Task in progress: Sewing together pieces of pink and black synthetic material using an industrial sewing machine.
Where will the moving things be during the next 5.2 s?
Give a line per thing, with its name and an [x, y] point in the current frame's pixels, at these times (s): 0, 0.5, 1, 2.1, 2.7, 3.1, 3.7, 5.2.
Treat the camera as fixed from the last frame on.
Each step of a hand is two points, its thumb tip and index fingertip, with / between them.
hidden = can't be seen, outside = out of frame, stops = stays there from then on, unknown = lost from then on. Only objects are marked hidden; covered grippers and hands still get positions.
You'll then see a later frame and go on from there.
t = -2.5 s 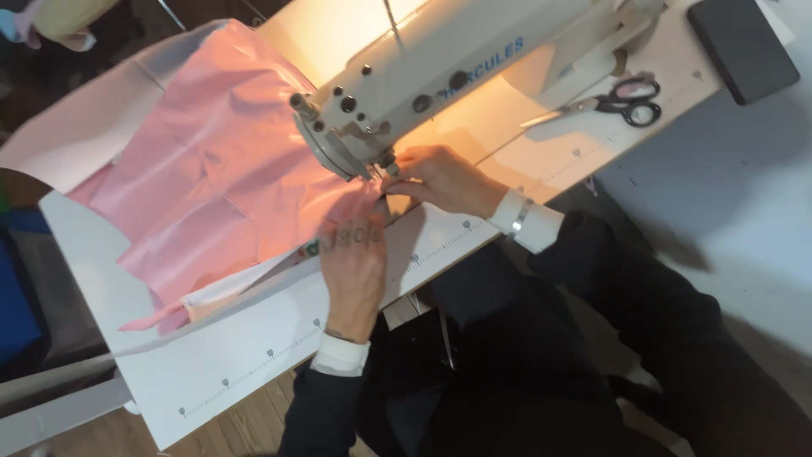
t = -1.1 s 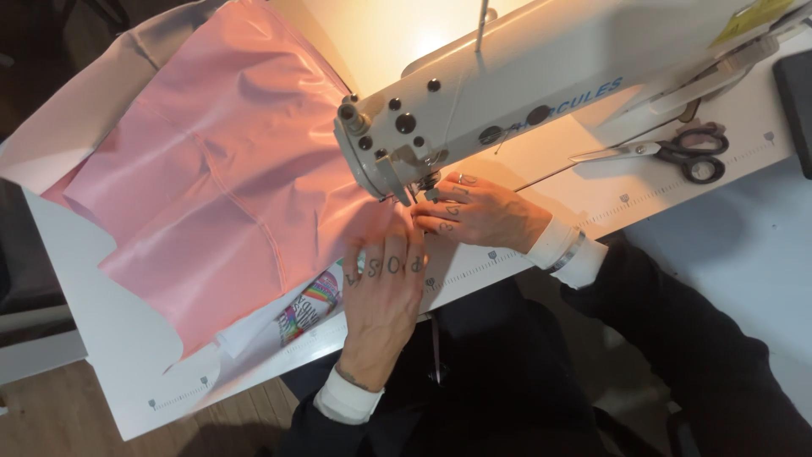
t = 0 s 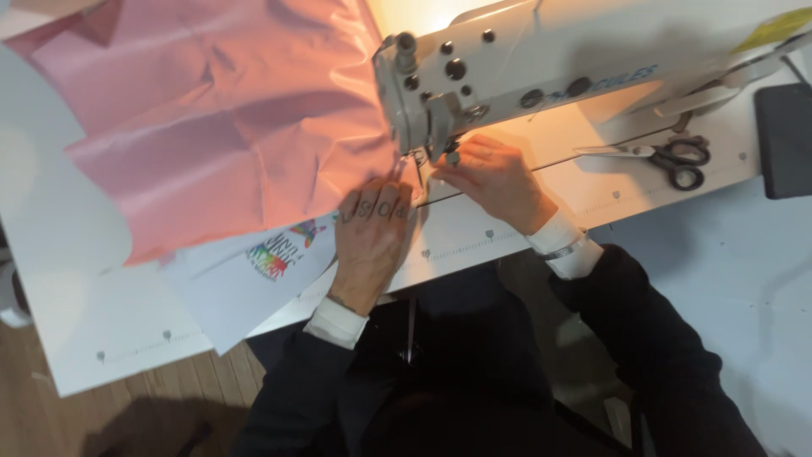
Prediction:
pink synthetic fabric: [228, 121] [228, 113] [216, 108] [208, 134] [236, 166] [227, 165] [219, 148] [211, 142]
left hand: [409, 207]/[404, 186] [411, 219]/[412, 201] [408, 236]/[408, 209] [400, 221]/[404, 192] [398, 213]/[388, 191] [407, 216]/[392, 186] [402, 211]/[391, 180] [406, 207]/[394, 181]
right hand: [437, 181]/[435, 164] [431, 188]/[421, 182] [429, 186]/[410, 182] [428, 189]/[417, 183] [420, 199]/[412, 192] [418, 196]/[408, 189] [414, 193]/[406, 186] [413, 197]/[401, 188]

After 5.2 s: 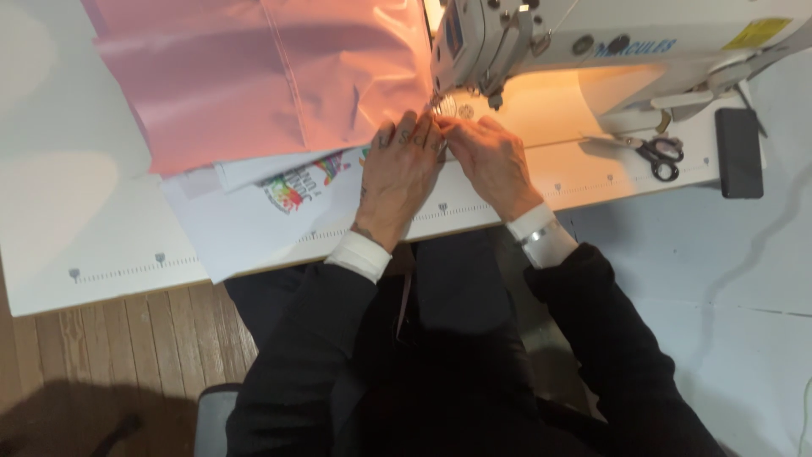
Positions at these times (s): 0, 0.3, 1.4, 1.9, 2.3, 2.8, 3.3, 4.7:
pink synthetic fabric: [277, 51] [286, 48] [278, 52] [268, 37] [279, 47] [273, 59] [262, 42] [284, 15]
left hand: [438, 155]/[432, 129] [436, 155]/[433, 121] [425, 156]/[427, 121] [416, 151]/[419, 114] [420, 154]/[423, 121] [419, 143]/[422, 116] [422, 142]/[424, 117] [423, 133]/[434, 95]
right hand: [449, 143]/[442, 132] [449, 139]/[445, 130] [449, 140]/[443, 127] [549, 157]/[549, 135] [598, 145]/[639, 111] [606, 146]/[652, 112] [607, 135]/[658, 104] [618, 132]/[662, 105]

